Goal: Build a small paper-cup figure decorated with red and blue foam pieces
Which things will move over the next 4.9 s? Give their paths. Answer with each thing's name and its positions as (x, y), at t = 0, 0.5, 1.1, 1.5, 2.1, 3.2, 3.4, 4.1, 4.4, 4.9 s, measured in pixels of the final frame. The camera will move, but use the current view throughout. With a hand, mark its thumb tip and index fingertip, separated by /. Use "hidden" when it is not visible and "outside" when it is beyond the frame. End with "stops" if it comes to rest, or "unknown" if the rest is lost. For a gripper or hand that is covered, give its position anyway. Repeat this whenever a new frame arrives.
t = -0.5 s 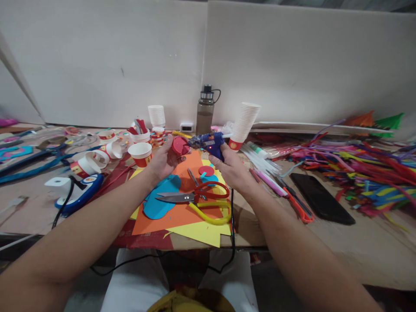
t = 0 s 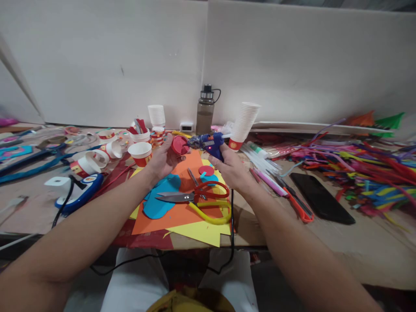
left hand: (171, 132)/(183, 139) (172, 133)/(184, 139) (170, 131)/(183, 138) (176, 137)/(189, 145) (171, 132)/(185, 140) (168, 130)/(179, 136) (170, 131)/(183, 138) (171, 132)/(184, 140) (168, 130)/(181, 137) (174, 134)/(190, 142)

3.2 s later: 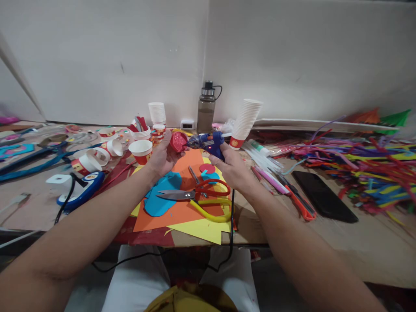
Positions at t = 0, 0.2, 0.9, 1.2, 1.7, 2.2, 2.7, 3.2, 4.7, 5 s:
red cut-down paper cup: (178, 142) (180, 144) (179, 146) (179, 143) (183, 147) (178, 144) (182, 147) (184, 149) (194, 160) (195, 160)
blue hot glue gun: (211, 142) (213, 140) (210, 144) (211, 142) (215, 141) (229, 136) (236, 152) (239, 158) stops
red foam circle with blue strip: (207, 169) (207, 169) (207, 169) (207, 169) (207, 169) (207, 169) (207, 169) (207, 169) (198, 158) (199, 158)
left hand: (169, 128)/(180, 134) (170, 128)/(183, 135) (172, 130)/(185, 138) (169, 128)/(181, 134) (175, 131)/(191, 140) (168, 128)/(182, 135) (173, 130)/(189, 141) (177, 133)/(191, 144) (191, 145)/(200, 153) (192, 147)/(200, 154)
right hand: (209, 156)/(206, 144) (211, 154)/(208, 142) (207, 159)/(202, 146) (210, 156)/(206, 143) (212, 154)/(209, 144) (223, 147)/(221, 143) (233, 155)/(232, 160) (212, 164)/(219, 168) (204, 156)/(206, 156) (204, 156)/(206, 157)

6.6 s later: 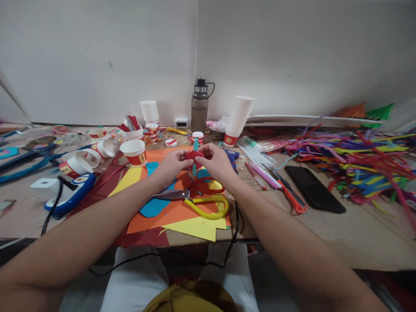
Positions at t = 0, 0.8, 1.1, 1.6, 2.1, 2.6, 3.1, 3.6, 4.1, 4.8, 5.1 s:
red cut-down paper cup: (192, 160) (191, 163) (185, 160) (185, 156) (180, 154) (184, 155) (188, 162) (192, 165) stops
red foam circle with blue strip: (194, 158) (193, 161) (186, 159) (187, 156) (185, 153) (186, 155) (190, 162) (193, 166) stops
clear pen with red cap: hidden hidden hidden hidden (251, 152) (257, 152) (228, 150) (220, 159) stops
left hand: (198, 161)/(198, 157) (197, 156)/(196, 158) (189, 152)/(186, 153) (188, 150)/(186, 150) (183, 155)/(188, 151) (189, 151)/(184, 149) (196, 154)/(195, 153) (199, 158)/(199, 155) stops
right hand: (196, 158)/(198, 154) (195, 159)/(199, 153) (237, 142)/(237, 143) (253, 169)/(249, 167) (249, 153)/(248, 146) (236, 139)/(237, 140) (213, 143)/(212, 147) (201, 152)/(203, 150) stops

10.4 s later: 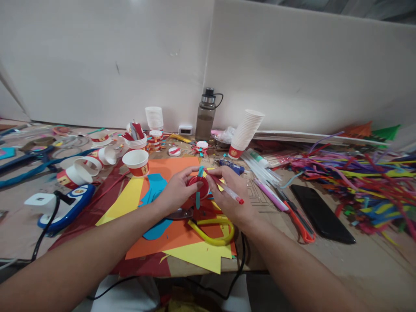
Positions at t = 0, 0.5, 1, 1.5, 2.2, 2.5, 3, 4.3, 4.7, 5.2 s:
red cut-down paper cup: (200, 188) (200, 188) (200, 188) (200, 188) (199, 188) (199, 188) (199, 189) (199, 188) (195, 184) (187, 172)
red foam circle with blue strip: (200, 186) (200, 186) (200, 186) (200, 186) (200, 186) (200, 187) (200, 187) (200, 186) (197, 182) (189, 170)
clear pen with red cap: (226, 189) (226, 189) (226, 189) (226, 189) (228, 190) (226, 190) (226, 190) (228, 189) (229, 189) (235, 178)
left hand: (207, 181)/(206, 169) (208, 181)/(207, 169) (208, 181)/(207, 169) (208, 182)/(207, 169) (208, 182)/(207, 170) (209, 182)/(207, 170) (208, 182)/(207, 169) (206, 182)/(206, 170) (204, 178)/(200, 167) (193, 170)/(191, 166)
right hand: (209, 176)/(208, 176) (209, 177)/(208, 176) (209, 176)/(208, 176) (209, 177)/(208, 176) (209, 178)/(208, 177) (208, 178)/(207, 177) (208, 178)/(208, 177) (210, 176)/(209, 175) (211, 175)/(209, 175) (223, 169)/(218, 165)

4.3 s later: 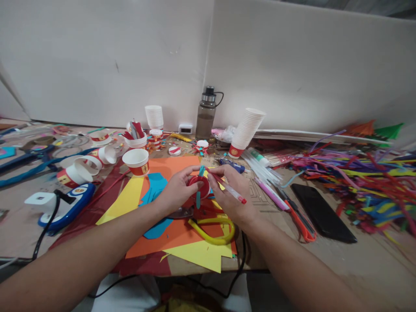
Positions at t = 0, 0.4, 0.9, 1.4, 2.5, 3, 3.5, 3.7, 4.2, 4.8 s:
red cut-down paper cup: (200, 187) (196, 183) (187, 171) (181, 167) (148, 142) (150, 144) (154, 146) (157, 149) (165, 154) (166, 156)
red foam circle with blue strip: (200, 185) (197, 182) (190, 169) (183, 164) (149, 139) (151, 142) (154, 143) (157, 146) (166, 152) (167, 154)
clear pen with red cap: (228, 188) (230, 188) (236, 177) (260, 186) hidden hidden hidden hidden hidden hidden
small white disc with red stripe: (175, 150) (175, 150) (175, 150) (175, 150) (175, 150) (181, 152) (187, 155) (189, 156) hidden hidden
left hand: (207, 181)/(206, 169) (204, 177)/(201, 166) (194, 169)/(191, 165) (185, 162)/(185, 158) (150, 139)/(148, 133) (153, 141)/(150, 135) (156, 142)/(154, 138) (158, 144)/(156, 140) (167, 150)/(164, 146) (169, 152)/(166, 148)
right hand: (210, 175)/(210, 174) (211, 174)/(210, 174) (223, 168)/(219, 163) (258, 182)/(256, 178) (219, 164)/(217, 167) unknown

